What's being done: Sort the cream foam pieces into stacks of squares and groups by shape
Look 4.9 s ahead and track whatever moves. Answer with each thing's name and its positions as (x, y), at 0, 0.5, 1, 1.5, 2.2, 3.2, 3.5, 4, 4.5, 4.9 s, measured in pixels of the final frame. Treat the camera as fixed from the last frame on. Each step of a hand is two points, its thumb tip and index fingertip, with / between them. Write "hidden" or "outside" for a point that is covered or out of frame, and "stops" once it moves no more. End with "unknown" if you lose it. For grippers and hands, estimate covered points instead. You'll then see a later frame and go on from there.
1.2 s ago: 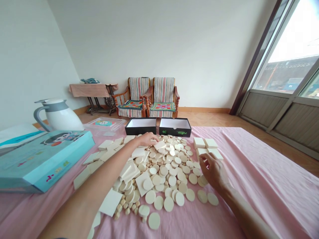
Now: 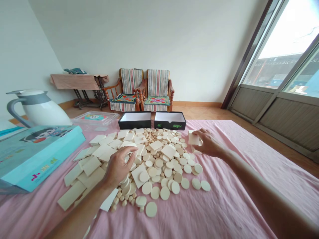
cream foam square: (194, 139) (198, 144) stops
right hand: (194, 145)/(192, 136) (199, 150)/(192, 140) (201, 149)/(196, 138) (197, 150)/(192, 141) (201, 145)/(197, 137) unknown

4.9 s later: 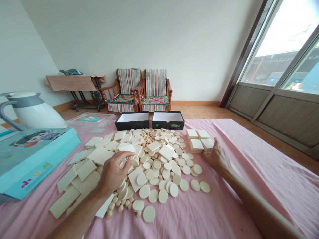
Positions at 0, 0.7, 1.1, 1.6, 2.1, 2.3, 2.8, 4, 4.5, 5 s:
cream foam square: (154, 146) (154, 146) (154, 146) (154, 146) (154, 146) (154, 146) (154, 146) (153, 147) (158, 142) (208, 142)
left hand: (131, 157)/(134, 156) (180, 168)/(186, 158) (194, 141)/(193, 142) (195, 136)/(197, 139) (198, 137)/(199, 139) (200, 138)/(197, 138) (201, 139)/(195, 136) (114, 155)/(117, 146) (116, 156)/(119, 147) (117, 154)/(120, 147)
right hand: (204, 150)/(216, 137) (204, 150)/(215, 138) (209, 148)/(215, 136) (206, 149)/(204, 137) (206, 151)/(202, 136) (206, 151)/(202, 136) (214, 150)/(217, 138) (151, 149)/(159, 145) (161, 148)/(164, 140) (213, 147)/(208, 138)

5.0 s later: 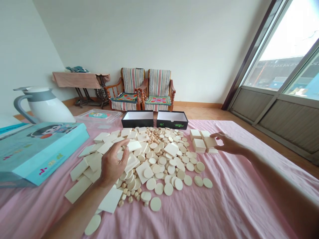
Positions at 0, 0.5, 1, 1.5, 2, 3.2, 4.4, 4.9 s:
cream foam square: (171, 149) (171, 149) (170, 151) (193, 140) (200, 141) stops
cream foam square: hidden hidden hidden hidden hidden (143, 138) (208, 149) (216, 159)
left hand: (126, 148)/(129, 141) (127, 149)/(130, 142) (127, 149)/(130, 143) (127, 149)/(130, 143) (127, 149)/(130, 143) (116, 148)/(120, 143) (121, 149)/(125, 144) (122, 149)/(124, 144)
right hand: (216, 146)/(210, 138) (206, 142)/(202, 136) (179, 158)/(164, 145) (192, 146)/(186, 136) (201, 148)/(195, 138) (146, 141)/(145, 135) (200, 150)/(207, 143) (208, 154)/(220, 156)

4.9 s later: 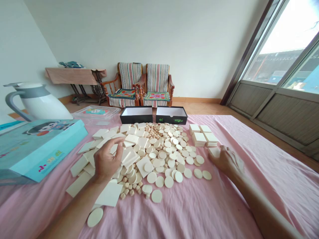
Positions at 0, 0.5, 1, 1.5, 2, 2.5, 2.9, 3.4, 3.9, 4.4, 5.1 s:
cream foam square: hidden hidden hidden hidden hidden hidden hidden (145, 126) (145, 122) (165, 170) (217, 150)
left hand: (121, 144)/(124, 140) (119, 143)/(122, 139) outside/(116, 179) (127, 192)/(135, 160) (150, 160)/(153, 140) (109, 228)/(128, 189) (131, 190)/(143, 166) (146, 123)/(146, 120) (149, 126)/(147, 121) (168, 180)/(168, 147) (149, 160)/(150, 147)
right hand: (207, 148)/(219, 149) (189, 154)/(189, 147) (126, 213)/(121, 182) (135, 182)/(131, 170) (161, 151)/(157, 145) (145, 200)/(136, 180) (163, 160)/(157, 151) (156, 168)/(149, 159) (162, 159)/(156, 148) (168, 183)/(162, 162) (221, 158)/(213, 145)

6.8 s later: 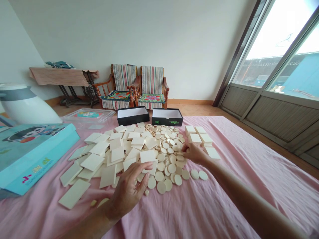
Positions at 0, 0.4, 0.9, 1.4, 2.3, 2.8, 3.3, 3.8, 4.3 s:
cream foam square: (151, 143) (151, 143) (151, 143) (151, 143) (151, 143) (147, 141) (150, 143) (149, 144) (189, 144)
cream foam square: (148, 156) (148, 156) (148, 156) (148, 156) (148, 159) (148, 168) stops
left hand: (147, 174)/(152, 164) (147, 176)/(153, 169) (149, 177)/(155, 169) (148, 176)/(154, 169) (138, 169)/(143, 161) stops
right hand: (186, 155)/(185, 154) (165, 142)/(163, 138) (197, 176)/(197, 173) (192, 178)/(188, 172) (148, 165)/(143, 154) (143, 143)/(152, 139) (151, 152)/(146, 140) (153, 153)/(144, 144) (190, 152)/(184, 141)

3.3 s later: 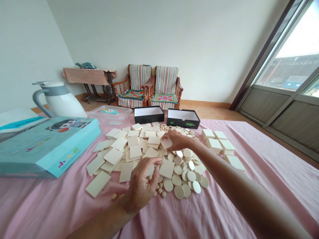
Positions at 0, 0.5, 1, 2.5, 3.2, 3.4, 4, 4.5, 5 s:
cream foam square: (166, 143) (165, 144) (209, 149) (218, 164) (218, 164) (218, 164) (218, 164) hidden hidden
cream foam square: (167, 169) (167, 169) (167, 169) (168, 169) (188, 158) (193, 155) (208, 147) (220, 157) (223, 157)
left hand: (157, 168)/(162, 161) (156, 168)/(162, 162) (158, 168)/(163, 161) (147, 154)/(148, 149) (140, 151)/(141, 143) (140, 152)/(142, 143) (145, 152)/(145, 144) stops
right hand: (168, 152)/(162, 140) (169, 154)/(160, 143) (211, 158)/(203, 145) (166, 175)/(170, 166) (144, 138)/(152, 134) (146, 140)/(151, 136) (204, 153)/(204, 146) (220, 164)/(213, 151) (222, 164)/(216, 150)

